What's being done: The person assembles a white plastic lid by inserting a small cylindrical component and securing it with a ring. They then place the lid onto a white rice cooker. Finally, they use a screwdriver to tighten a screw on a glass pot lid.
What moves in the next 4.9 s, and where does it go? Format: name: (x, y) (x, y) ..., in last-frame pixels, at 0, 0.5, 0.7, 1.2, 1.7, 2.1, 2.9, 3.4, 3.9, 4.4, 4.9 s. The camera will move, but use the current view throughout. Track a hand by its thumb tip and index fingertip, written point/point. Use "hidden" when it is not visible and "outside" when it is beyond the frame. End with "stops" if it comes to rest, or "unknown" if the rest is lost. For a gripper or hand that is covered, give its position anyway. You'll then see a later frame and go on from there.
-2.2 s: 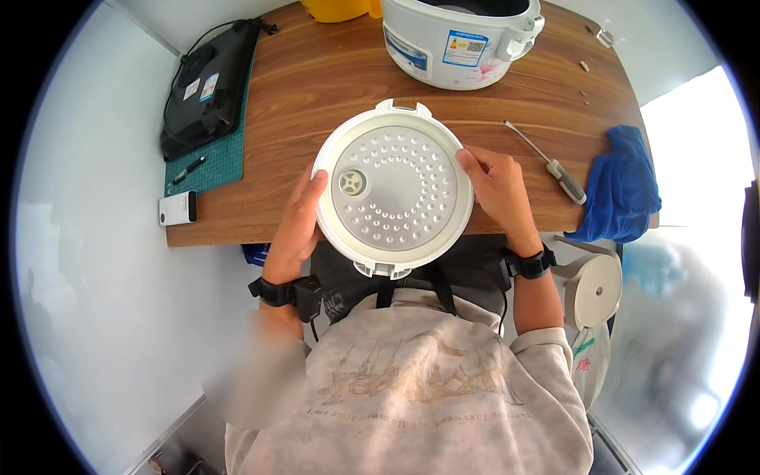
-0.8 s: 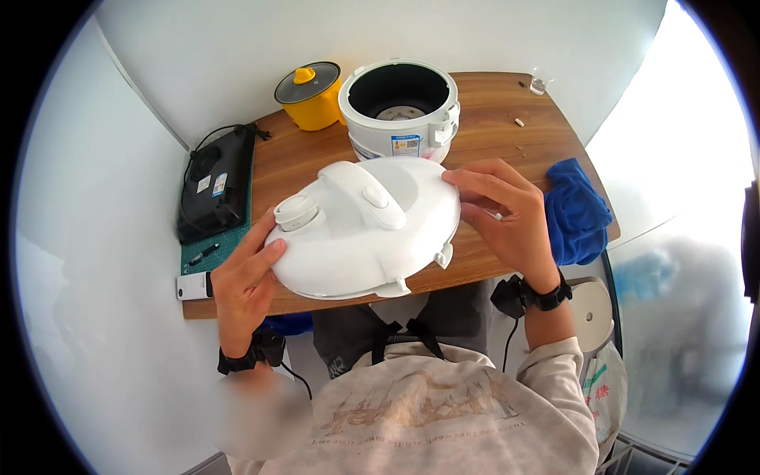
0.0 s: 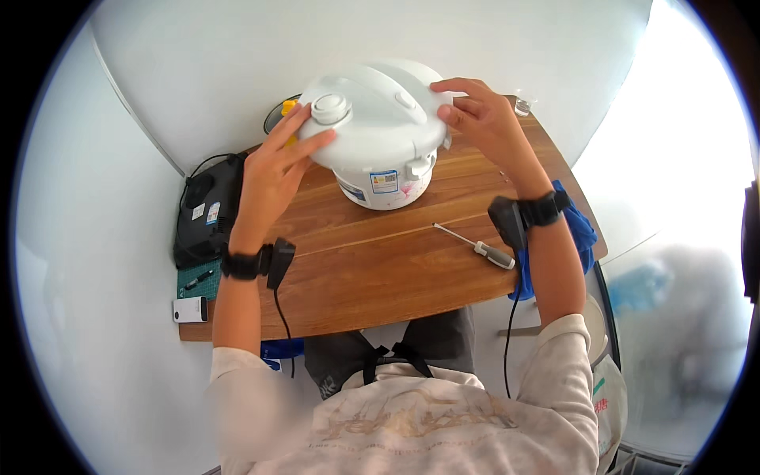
white plastic rice cooker lid: (375, 113) (382, 112) (381, 114) (379, 119) (379, 119) (377, 121) (376, 114) (375, 115) (377, 114) (393, 88) (406, 72)
white rice cooker body: (385, 183) (385, 183) (385, 183) (385, 183) (385, 183) (384, 177) (378, 170) (381, 169) (383, 167) (399, 135) (409, 117)
left hand: (308, 158)/(334, 133) (329, 148)/(354, 127) (329, 151)/(354, 128) (337, 160)/(354, 137) (340, 161)/(333, 124) (353, 164)/(330, 143) (331, 148)/(326, 140) (380, 187)/(371, 192) (389, 178)/(376, 192) (403, 146)/(389, 157) (417, 123)/(404, 135)
right hand: (439, 110)/(435, 92) (424, 110)/(420, 101) (423, 114)/(419, 101) (424, 118)/(421, 106) (439, 118)/(437, 104) (445, 146)/(438, 126) (431, 190)/(427, 173) (482, 247)/(479, 231) (478, 254)/(476, 240) stops

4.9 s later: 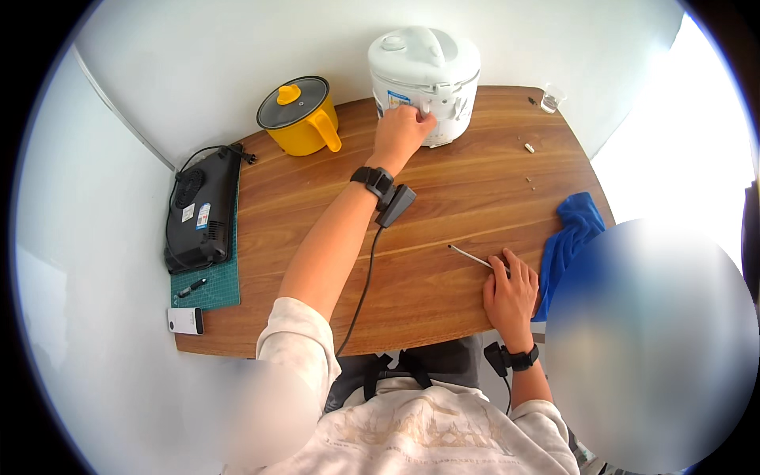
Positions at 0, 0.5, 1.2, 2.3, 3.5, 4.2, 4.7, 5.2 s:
white plastic rice cooker lid: (424, 56) (432, 69) stops
glass pot lid with yellow knob: (292, 101) (292, 101) (295, 97) (315, 206) (331, 229) (326, 230) (316, 228) (314, 228)
gray-handled screwdriver: (489, 265) (489, 265) (491, 265) (399, 200) (388, 225) (375, 234) (378, 219) (380, 226)
left hand: (434, 116)/(418, 129) (322, 90)/(320, 87) (292, 91)/(291, 85) (305, 187)/(332, 189) (299, 200)/(351, 202) (301, 201)/(347, 194) (295, 207)/(331, 184) (290, 209)/(321, 181)
right hand: (495, 277)/(494, 259) (496, 277)/(495, 259) (496, 279)/(496, 261) (421, 200)/(417, 188) (420, 225)/(412, 210) (416, 234)/(407, 220) (425, 197)/(420, 198) (419, 211)/(424, 213)

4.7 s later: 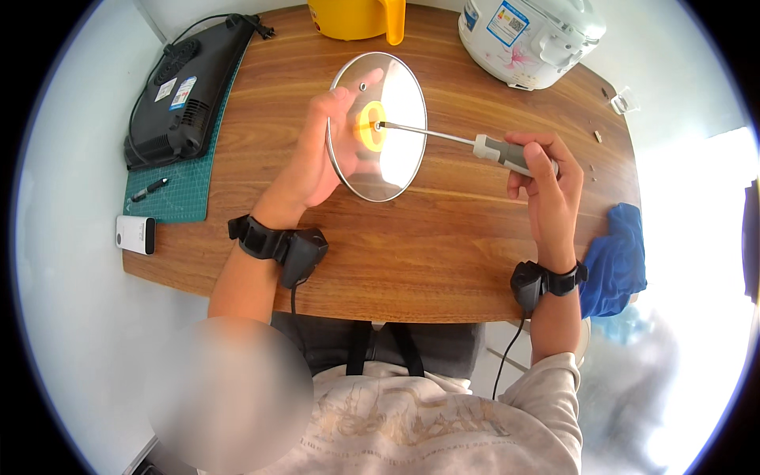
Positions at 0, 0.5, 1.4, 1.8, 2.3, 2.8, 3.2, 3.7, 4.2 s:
glass pot lid with yellow knob: (376, 126) (374, 121) (378, 143) (378, 149) (377, 146) (399, 171) (379, 135) (348, 218) (372, 239)
gray-handled screwdriver: (483, 146) (479, 156) (489, 165) (493, 156) (489, 165) (474, 170) (538, 141) (477, 185) (481, 268)
left hand: (339, 86)/(387, 79) (331, 87)/(376, 69) (337, 88)/(387, 94) (346, 96)/(389, 104) (344, 89)/(390, 99) (353, 93)/(424, 124) (336, 85)/(387, 82) (301, 221)/(317, 169) (340, 234)/(357, 187)
right hand: (527, 143)/(513, 140) (509, 156)/(508, 161) (510, 170)/(518, 167) (510, 171)/(520, 154) (507, 163)/(512, 155) (481, 199)/(516, 189) (544, 151)/(542, 133) (489, 192)/(479, 179) (490, 279)/(493, 256)

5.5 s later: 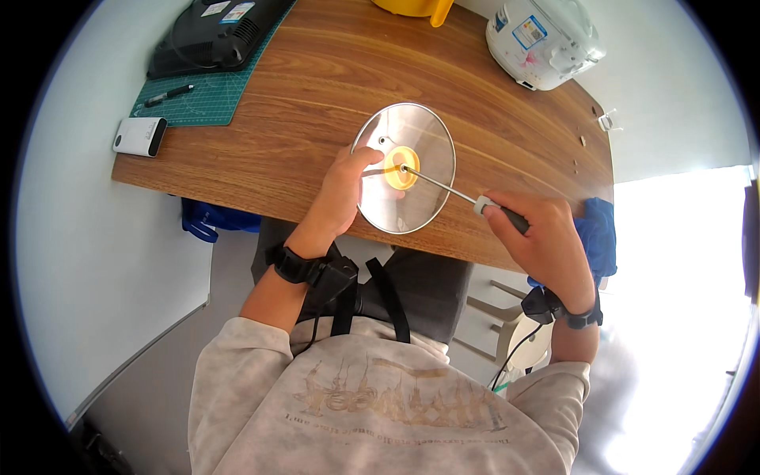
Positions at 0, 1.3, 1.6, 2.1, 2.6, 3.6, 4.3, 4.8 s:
gray-handled screwdriver: (482, 205) (471, 185) (491, 181) (490, 191) (485, 190) (457, 207) (462, 203) (457, 198)
right hand: (491, 212)/(491, 200) (478, 188)/(474, 175) (515, 193)/(513, 178) (514, 213)/(516, 189) (505, 213)/(507, 189) (464, 225)/(483, 218) (472, 215)/(489, 212) (457, 220)/(482, 197)

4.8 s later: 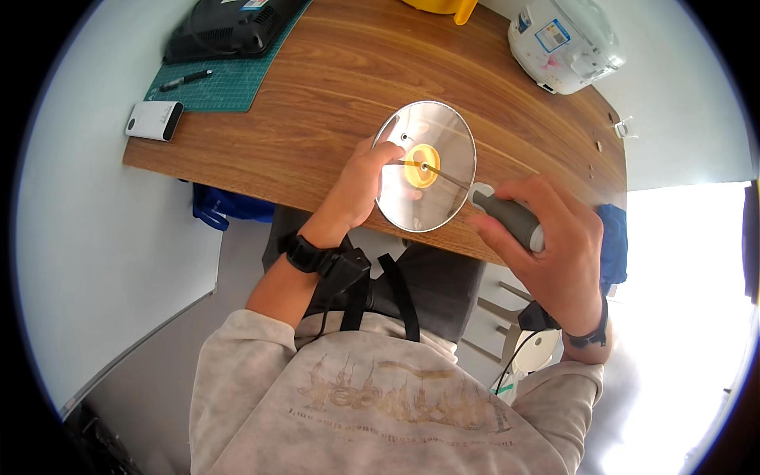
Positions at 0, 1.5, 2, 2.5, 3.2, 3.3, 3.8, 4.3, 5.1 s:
gray-handled screwdriver: (481, 196) (513, 158) (507, 152) (499, 150) (481, 158) (481, 159) (471, 177) (479, 194) (487, 231)
right hand: (480, 217)/(505, 196) (530, 152)/(540, 140) (517, 136)/(540, 135) (511, 138)/(544, 132) (480, 158)/(516, 139) (483, 157)/(518, 141) (476, 200)/(492, 181) (494, 213)/(504, 188) (492, 237)/(490, 228)

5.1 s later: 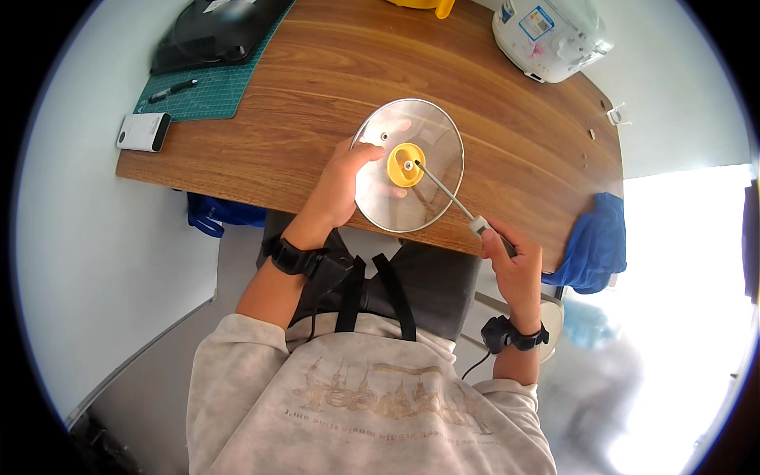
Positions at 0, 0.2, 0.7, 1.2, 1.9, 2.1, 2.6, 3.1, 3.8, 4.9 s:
gray-handled screwdriver: (479, 226) (478, 228) (480, 223) (484, 223) (493, 176) (483, 166) (523, 207) (472, 241) (476, 233) (514, 226)
left hand: (374, 145)/(391, 127) (374, 147)/(392, 128) (371, 149)/(387, 129) (376, 145)/(401, 128) (373, 153)/(392, 136) (377, 153)/(395, 137) (384, 147)/(407, 129) (379, 151)/(395, 129) (374, 152)/(391, 131) (382, 150)/(408, 136)
right hand: (484, 231)/(482, 222) (483, 234)/(482, 223) (483, 232)/(487, 218) (487, 236)/(492, 218) (511, 190)/(501, 166) (514, 180)/(486, 155) (521, 222)/(522, 205) (481, 245)/(471, 254) (478, 243)/(480, 233) (515, 238)/(520, 218)

